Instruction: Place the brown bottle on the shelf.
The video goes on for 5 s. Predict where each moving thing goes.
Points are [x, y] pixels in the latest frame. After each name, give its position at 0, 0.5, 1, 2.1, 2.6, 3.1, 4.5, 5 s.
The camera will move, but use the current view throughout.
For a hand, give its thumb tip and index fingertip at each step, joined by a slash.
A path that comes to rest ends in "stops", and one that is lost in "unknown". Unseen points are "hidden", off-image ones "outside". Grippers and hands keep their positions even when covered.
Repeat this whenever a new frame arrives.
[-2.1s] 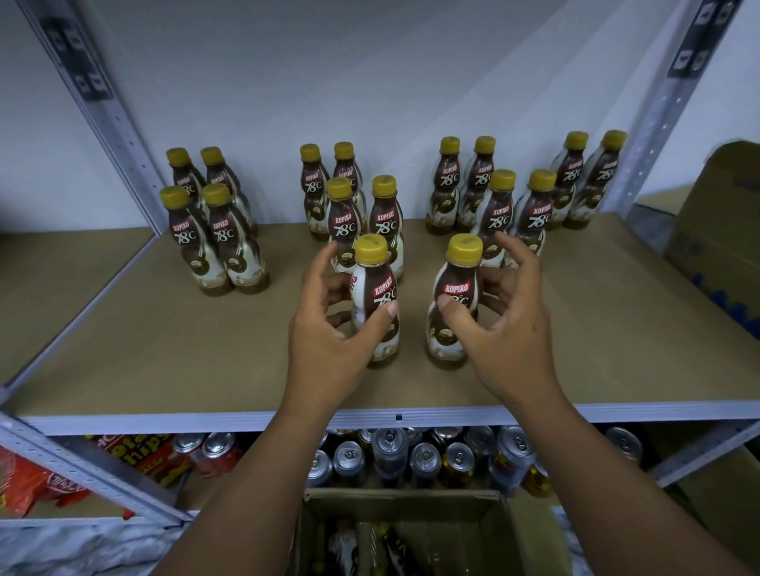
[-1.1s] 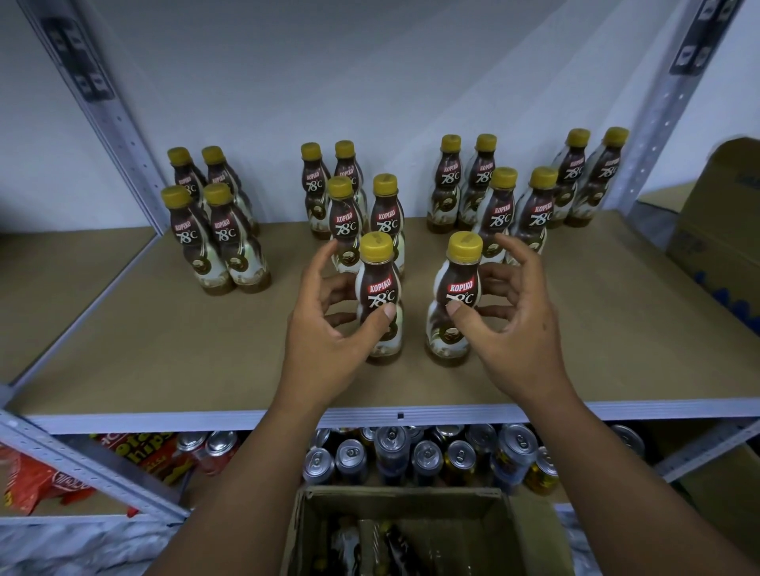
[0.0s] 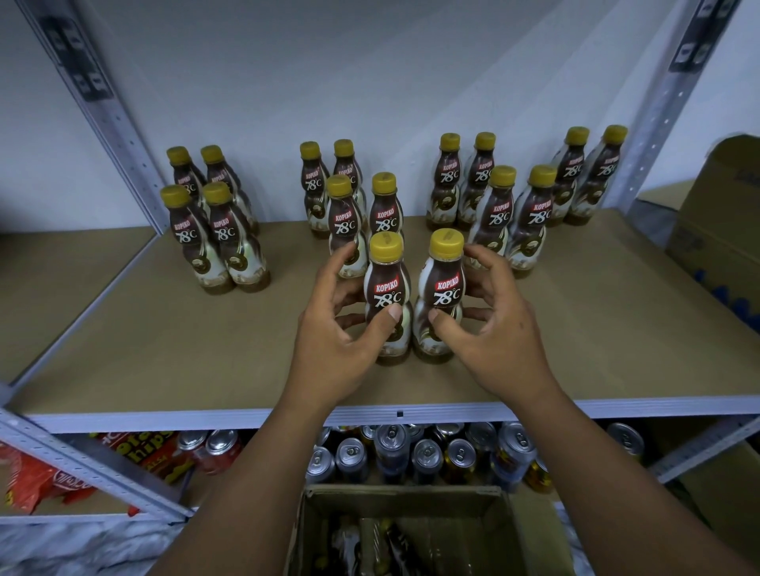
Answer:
brown Kopiko bottle with yellow cap: [387, 297] [388, 298] [387, 298] [614, 251] [616, 226] [618, 222] [618, 230] [618, 230]
brown Kopiko bottle with yellow cap: [441, 296] [440, 296] [438, 296] [661, 251] [661, 224] [662, 220] [659, 229] [659, 229]
left hand: [396, 308]/[351, 245] [401, 321]/[378, 223] [395, 315]/[381, 232] [645, 258]/[655, 176] [641, 231]/[648, 157] [642, 227]/[645, 156] [546, 405]/[526, 359] outside/[404, 547]
right hand: [429, 316]/[462, 246] [427, 311]/[454, 220] [429, 313]/[455, 222] [671, 258]/[724, 180] [663, 230]/[715, 158] [657, 229]/[716, 154] [622, 392]/[628, 368] outside/[498, 569]

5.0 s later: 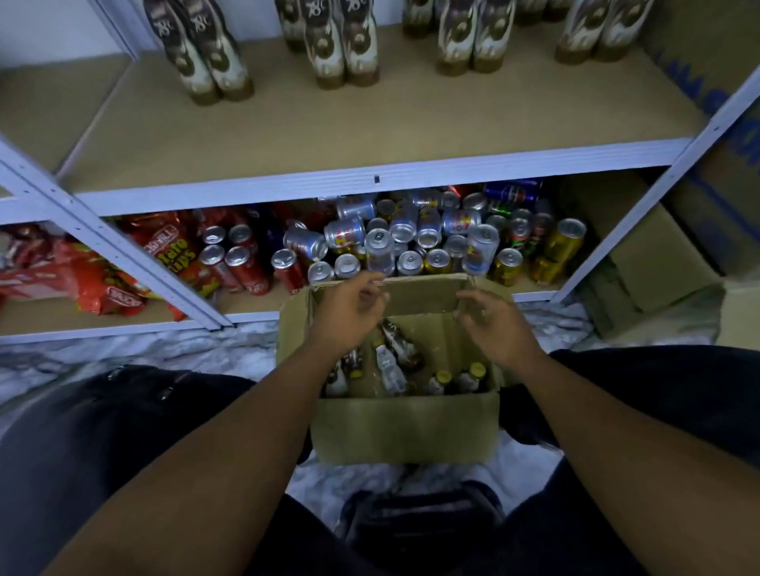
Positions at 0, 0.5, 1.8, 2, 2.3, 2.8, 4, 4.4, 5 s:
brown Kopiko bottle with yellow cap: [437, 384] [437, 384] [419, 360] [414, 347] [382, 316] [379, 311] [354, 263] [328, 173] [304, 73]
brown Kopiko bottle with yellow cap: [469, 379] [469, 379] [461, 354] [443, 336] [432, 325] [434, 323] [438, 258] [428, 149] [394, 63]
left hand: [386, 299]/[385, 282] [446, 372]/[442, 347] [425, 359]/[425, 345] [419, 335]/[417, 327] [394, 312]/[391, 303] [391, 309]/[386, 295] [359, 224]/[353, 201] [332, 118]/[310, 74] [310, 28]/outside
right hand: [456, 314]/[454, 296] [475, 368]/[470, 346] [464, 354]/[462, 327] [447, 332]/[450, 307] [434, 321]/[437, 298] [432, 327]/[433, 307] [436, 222]/[443, 199] [419, 93]/[436, 60] [382, 27]/outside

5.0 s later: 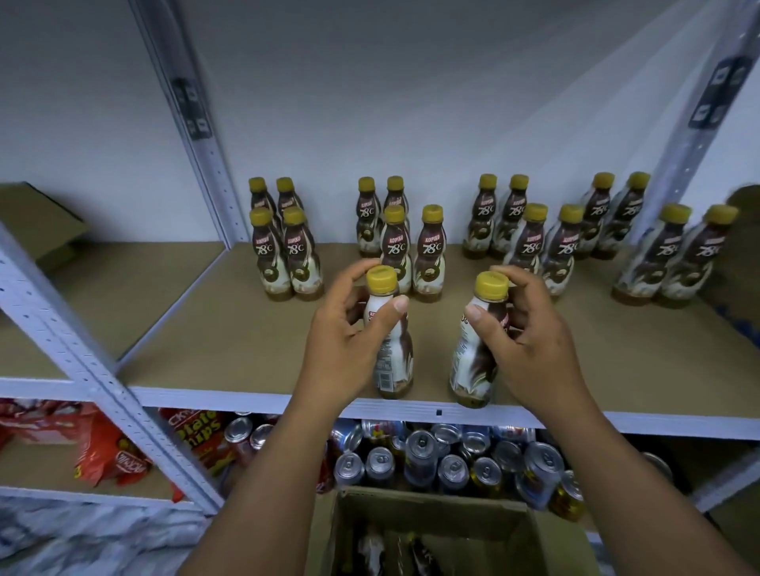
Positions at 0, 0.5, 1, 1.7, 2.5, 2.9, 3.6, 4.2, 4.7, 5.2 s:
brown Kopiko bottle with yellow cap: [388, 333] [386, 317] [393, 318] [392, 320] [394, 318] [395, 314] [397, 315] stops
brown Kopiko bottle with yellow cap: [481, 340] [476, 322] [461, 321] [460, 321] [456, 321] [457, 320] [456, 320] [448, 317] stops
left hand: [402, 301]/[385, 262] [400, 291]/[384, 257] [409, 297]/[385, 258] [411, 318]/[355, 255] [411, 323]/[354, 254] [406, 321]/[355, 254] [406, 324]/[367, 256] [408, 326]/[373, 258] [411, 330]/[393, 255] [409, 331]/[394, 257]
right hand: [473, 312]/[489, 276] [464, 293]/[483, 261] [459, 299]/[478, 260] [456, 318]/[488, 266] [450, 317]/[491, 262] [450, 321]/[483, 266] [452, 325]/[483, 266] [439, 322]/[471, 270] [437, 331]/[467, 255] [437, 330]/[462, 256]

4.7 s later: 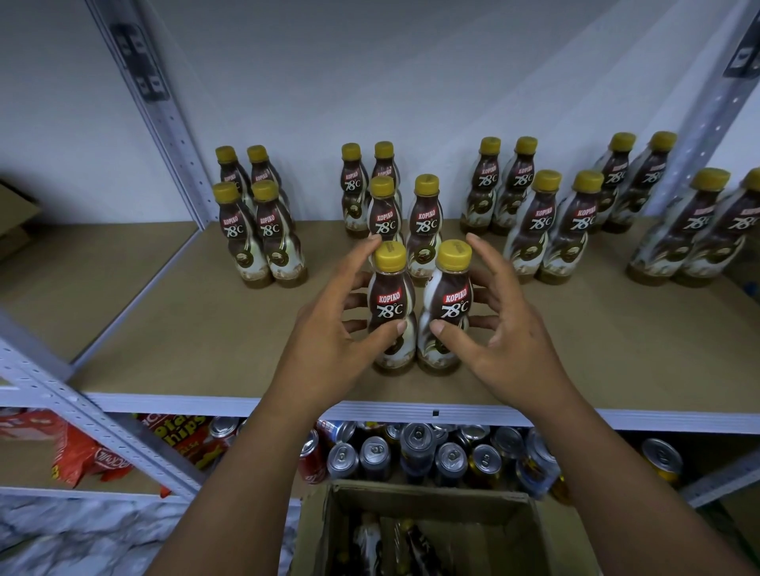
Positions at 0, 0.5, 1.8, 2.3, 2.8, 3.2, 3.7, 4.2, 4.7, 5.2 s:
brown Kopiko bottle with yellow cap: [392, 308] [392, 307] [256, 304] [196, 304] [191, 302] stops
brown Kopiko bottle with yellow cap: [446, 306] [446, 306] [309, 299] [249, 298] [245, 297] stops
left hand: [402, 325]/[379, 237] [400, 326]/[381, 239] [264, 312]/[231, 232] [202, 316]/[161, 239] [199, 315]/[152, 238] [197, 314]/[145, 237] [194, 314]/[139, 237] [198, 373]/[121, 315] [288, 498]/[272, 442] outside
right hand: [434, 326]/[469, 236] [434, 324]/[463, 236] [291, 314]/[302, 231] [231, 312]/[239, 233] [226, 312]/[234, 233] [224, 310]/[233, 229] [226, 308]/[237, 227] [282, 364]/[317, 313] [356, 513]/[365, 463] outside/[474, 570]

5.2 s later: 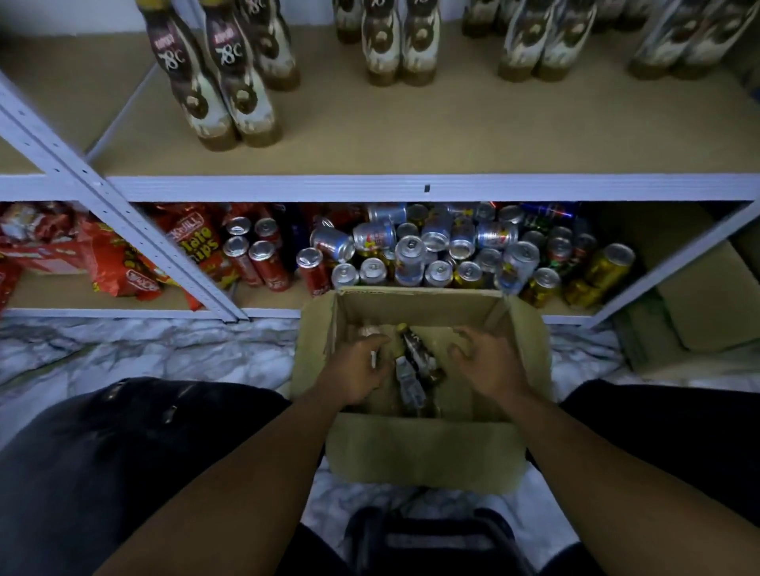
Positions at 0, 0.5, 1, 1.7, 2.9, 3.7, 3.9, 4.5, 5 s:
brown Kopiko bottle with yellow cap: [410, 384] [410, 384] [408, 379] [397, 305] [363, 72] [365, 50] [365, 51] [369, 55] [372, 47]
brown Kopiko bottle with yellow cap: [419, 354] [419, 354] [420, 360] [451, 301] [465, 73] [438, 68] stops
left hand: [392, 364]/[390, 339] [404, 380]/[392, 362] [410, 383]/[401, 361] [410, 320]/[376, 246] [381, 110]/outside [387, 79]/outside [395, 74]/outside [391, 72]/outside [395, 63]/outside
right hand: [449, 346]/[452, 329] [430, 351]/[434, 335] [417, 365]/[425, 335] [433, 326]/[470, 255] [437, 109]/outside [427, 69]/outside [425, 65]/outside [427, 54]/outside [416, 53]/outside

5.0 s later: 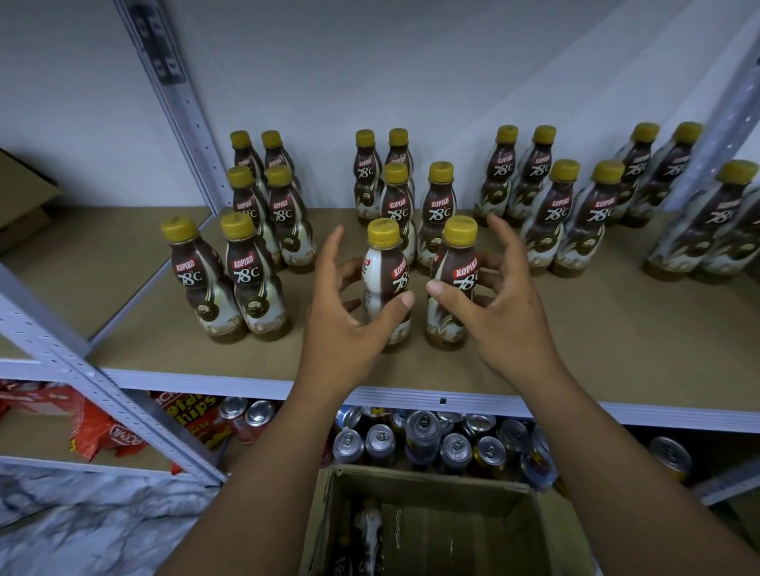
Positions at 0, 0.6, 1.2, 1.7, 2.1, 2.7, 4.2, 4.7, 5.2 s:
left hand: [409, 295]/[337, 227] [403, 293]/[350, 230] [402, 293]/[347, 229] [404, 294]/[347, 226] [398, 292]/[354, 229] [398, 299]/[360, 226] [398, 296]/[367, 221] stops
right hand: [430, 285]/[486, 215] [439, 282]/[482, 224] [446, 283]/[491, 222] [441, 298]/[491, 222] [434, 303]/[480, 227] [434, 305]/[483, 217] [436, 302]/[468, 219] stops

